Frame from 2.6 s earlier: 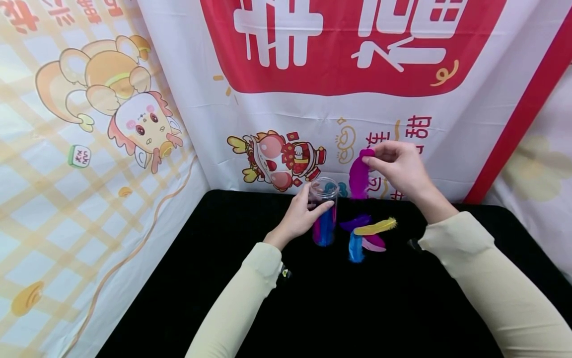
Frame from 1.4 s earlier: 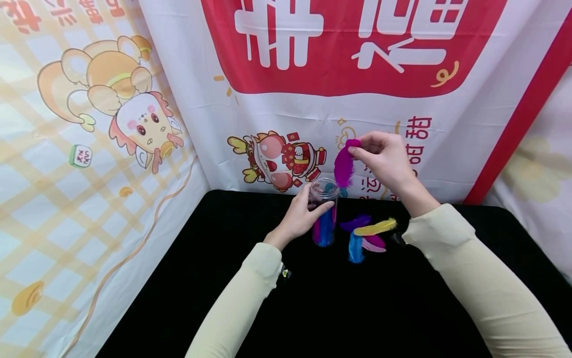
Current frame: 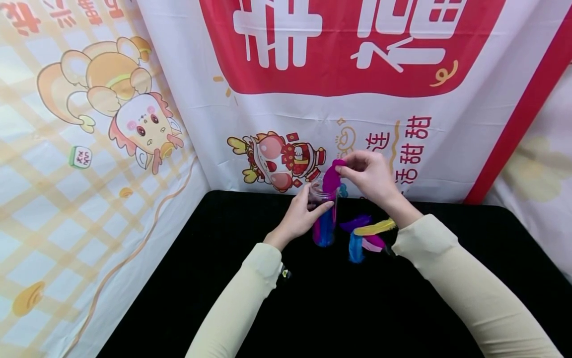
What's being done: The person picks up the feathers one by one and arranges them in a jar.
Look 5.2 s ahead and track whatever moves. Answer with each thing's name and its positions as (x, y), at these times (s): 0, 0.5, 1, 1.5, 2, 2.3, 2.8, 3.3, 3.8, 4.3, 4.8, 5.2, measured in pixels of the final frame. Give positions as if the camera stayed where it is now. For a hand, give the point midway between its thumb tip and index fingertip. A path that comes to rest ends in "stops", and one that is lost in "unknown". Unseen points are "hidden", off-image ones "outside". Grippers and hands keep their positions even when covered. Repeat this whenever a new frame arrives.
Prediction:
magenta feather: (331, 183) (328, 192) (326, 205) (321, 228) stops
right hand: (333, 167) (328, 175) (326, 183) (327, 185) (331, 184) (335, 185) (347, 191) (357, 201) (362, 211) (364, 219) (366, 224) (367, 228)

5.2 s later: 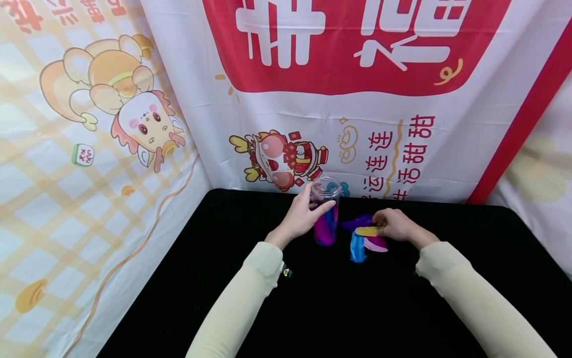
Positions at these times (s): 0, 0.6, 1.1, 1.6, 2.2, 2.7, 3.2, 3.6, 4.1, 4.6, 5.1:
yellow feather: (376, 231) (381, 233) (381, 227) (382, 218) (380, 203) (374, 188) (368, 167) (361, 157) (351, 155) (342, 160) (337, 170)
right hand: (370, 227) (373, 231) (373, 223) (375, 213) (373, 199) (370, 184) (362, 163) (356, 154) (348, 150) (337, 156) (332, 165)

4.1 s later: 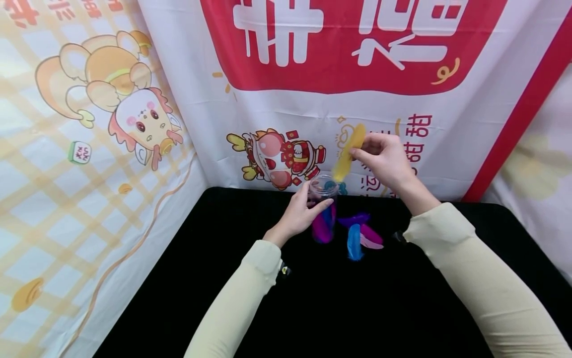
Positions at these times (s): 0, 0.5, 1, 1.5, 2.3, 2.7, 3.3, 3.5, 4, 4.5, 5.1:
yellow feather: (349, 154) (339, 159) (334, 168) (333, 175) (331, 182) (329, 191) (325, 222) stops
right hand: (346, 149) (335, 155) (329, 164) (329, 170) (327, 177) (326, 176) (328, 178) (330, 178) (340, 184) (348, 193) (354, 202)

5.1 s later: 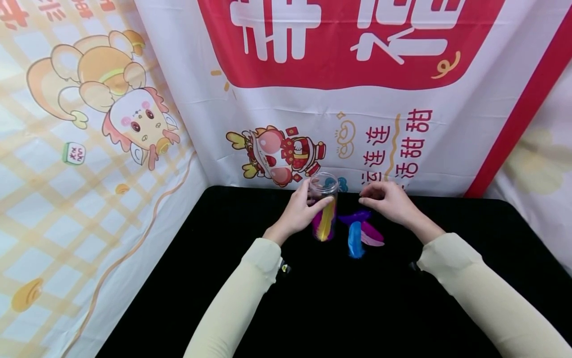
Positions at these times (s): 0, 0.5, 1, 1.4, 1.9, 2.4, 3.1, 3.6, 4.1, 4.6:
right hand: (355, 199) (356, 206) (357, 212) (356, 216) (353, 220) (351, 222) (350, 223) (349, 225) (347, 225) (347, 218)

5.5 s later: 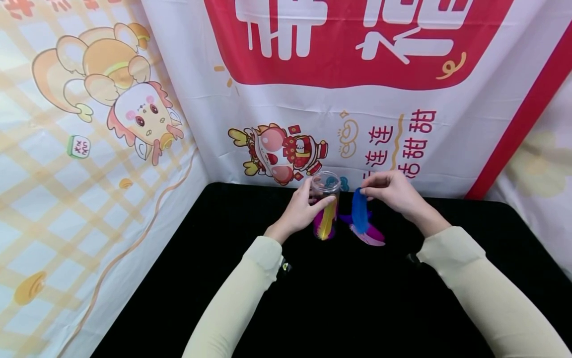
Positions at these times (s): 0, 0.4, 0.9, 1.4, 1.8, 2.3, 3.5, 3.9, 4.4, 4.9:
blue feather: (359, 212) (358, 203) (356, 194) (353, 184) (348, 171) (342, 160) (330, 180) (329, 191) (323, 221) (323, 221)
right hand: (356, 189) (356, 180) (353, 170) (351, 159) (348, 147) (345, 134) (332, 156) (330, 168) (330, 171) (342, 176)

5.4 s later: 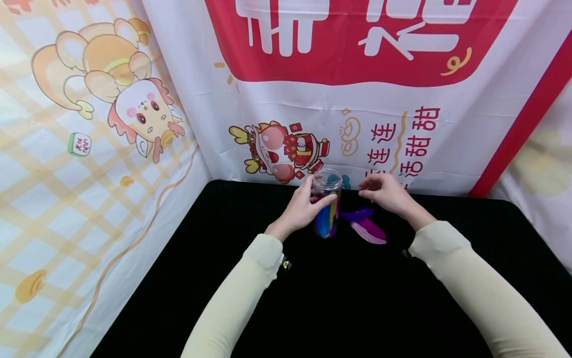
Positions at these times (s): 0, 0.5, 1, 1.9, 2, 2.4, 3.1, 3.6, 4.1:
dark purple feather: (357, 215) (357, 215) (357, 215) (355, 224) (355, 224) (358, 225) (359, 218) (362, 208) (364, 199)
right hand: (354, 191) (354, 203) (354, 212) (351, 223) (351, 224) (352, 224) (356, 215) (360, 204) (363, 195)

